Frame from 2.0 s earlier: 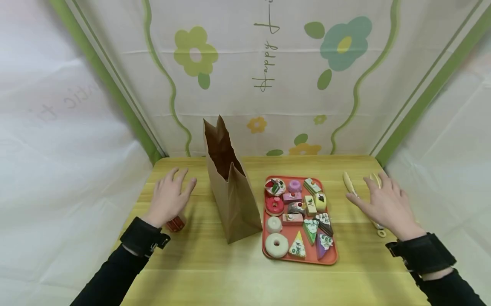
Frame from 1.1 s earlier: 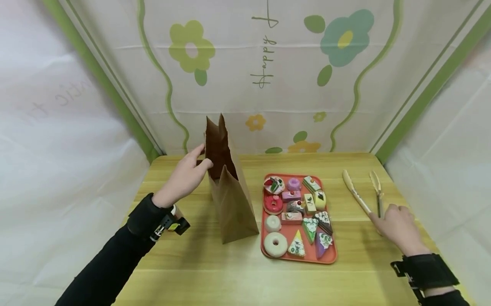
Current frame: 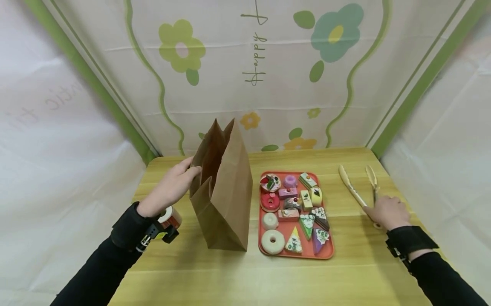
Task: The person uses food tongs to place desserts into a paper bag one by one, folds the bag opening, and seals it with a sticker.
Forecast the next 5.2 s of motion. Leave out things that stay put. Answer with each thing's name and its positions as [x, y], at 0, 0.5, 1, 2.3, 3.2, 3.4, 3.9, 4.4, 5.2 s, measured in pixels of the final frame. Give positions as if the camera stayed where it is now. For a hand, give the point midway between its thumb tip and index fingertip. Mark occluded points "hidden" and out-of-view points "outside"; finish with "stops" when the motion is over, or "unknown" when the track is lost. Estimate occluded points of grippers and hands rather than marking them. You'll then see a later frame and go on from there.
cream food tongs: [364, 190] [364, 189] [364, 185] [332, 185] [320, 179] [318, 179] [315, 181] [314, 178] [297, 136]
green and white rectangular cake: [308, 180] [308, 180] [308, 180] [308, 180] [308, 180] [307, 180] [305, 178] [304, 173] [278, 121]
right hand: [374, 214] [366, 211] [374, 199] [345, 201] [334, 191] [331, 190] [328, 195] [329, 194] [312, 154]

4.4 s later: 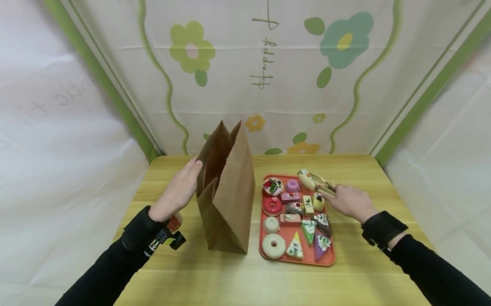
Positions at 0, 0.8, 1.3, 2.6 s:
cream food tongs: [318, 184] [304, 141] [242, 137] [244, 143]
green and white rectangular cake: [307, 178] [285, 125] [215, 120] hidden
right hand: [332, 200] [317, 159] [262, 157] [266, 163]

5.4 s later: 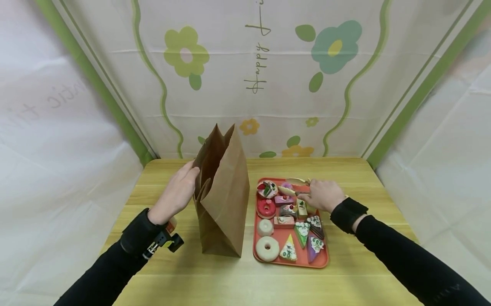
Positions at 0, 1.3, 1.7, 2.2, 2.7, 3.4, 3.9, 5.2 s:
cream food tongs: [298, 187] [297, 187] [298, 189] [300, 185] [293, 167] [246, 147] [234, 152] [244, 153]
small purple donut: [287, 186] [286, 186] [286, 186] [284, 177] [274, 154] [220, 131] [210, 140] hidden
left hand: [199, 163] [195, 164] [196, 165] [199, 165] [194, 166] [196, 167] [195, 166] [190, 170]
right hand: [309, 198] [308, 201] [308, 205] [308, 201] [300, 187] [261, 172] [251, 173] [260, 177]

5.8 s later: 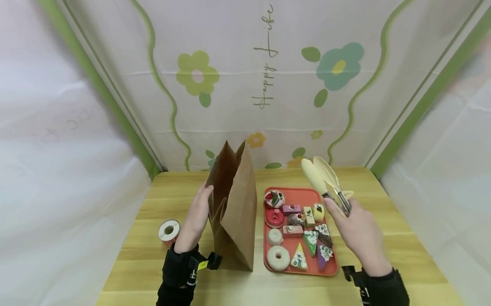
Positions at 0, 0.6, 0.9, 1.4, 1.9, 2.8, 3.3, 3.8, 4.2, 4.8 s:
cream food tongs: [328, 185] [335, 219] [332, 222] [330, 220] [333, 218] [343, 211] [344, 209] [345, 208] [340, 204] [324, 184]
yellow roll cake with dark topping: [318, 212] [318, 212] [319, 211] [319, 210] [323, 204] [330, 193] [330, 188] [331, 185] [325, 181] [306, 162]
right hand: [337, 206] [343, 242] [338, 244] [336, 243] [340, 240] [349, 234] [350, 232] [352, 232] [346, 228] [331, 211]

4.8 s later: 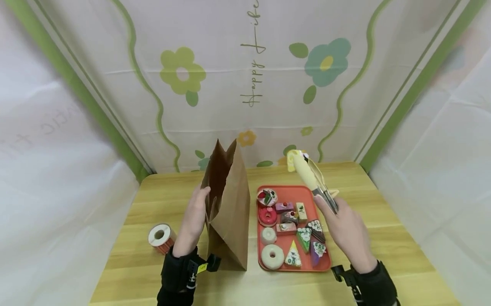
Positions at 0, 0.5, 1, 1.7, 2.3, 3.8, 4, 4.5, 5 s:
cream food tongs: [316, 181] [249, 172] [246, 177] [246, 178] [253, 172] [318, 216] [315, 218] [314, 218] [312, 216]
yellow roll cake with dark topping: [297, 160] [221, 152] [222, 160] [225, 197] hidden hidden hidden hidden hidden
right hand: [324, 208] [261, 196] [260, 201] [261, 201] [267, 197] [325, 235] [322, 237] [319, 236] [316, 235]

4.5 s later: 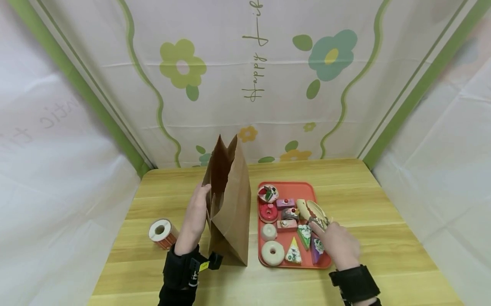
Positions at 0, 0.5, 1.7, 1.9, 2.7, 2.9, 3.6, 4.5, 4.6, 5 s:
cream food tongs: [315, 216] [313, 214] [316, 211] [316, 209] [316, 206] [317, 202] [301, 168] [249, 166] stops
yellow rectangular cake: [302, 208] [302, 207] [303, 202] [304, 200] [301, 195] [301, 190] [282, 155] [229, 156] [229, 157] hidden
right hand: [321, 234] [317, 233] [322, 230] [323, 230] [323, 225] [323, 222] [311, 194] [264, 185] stops

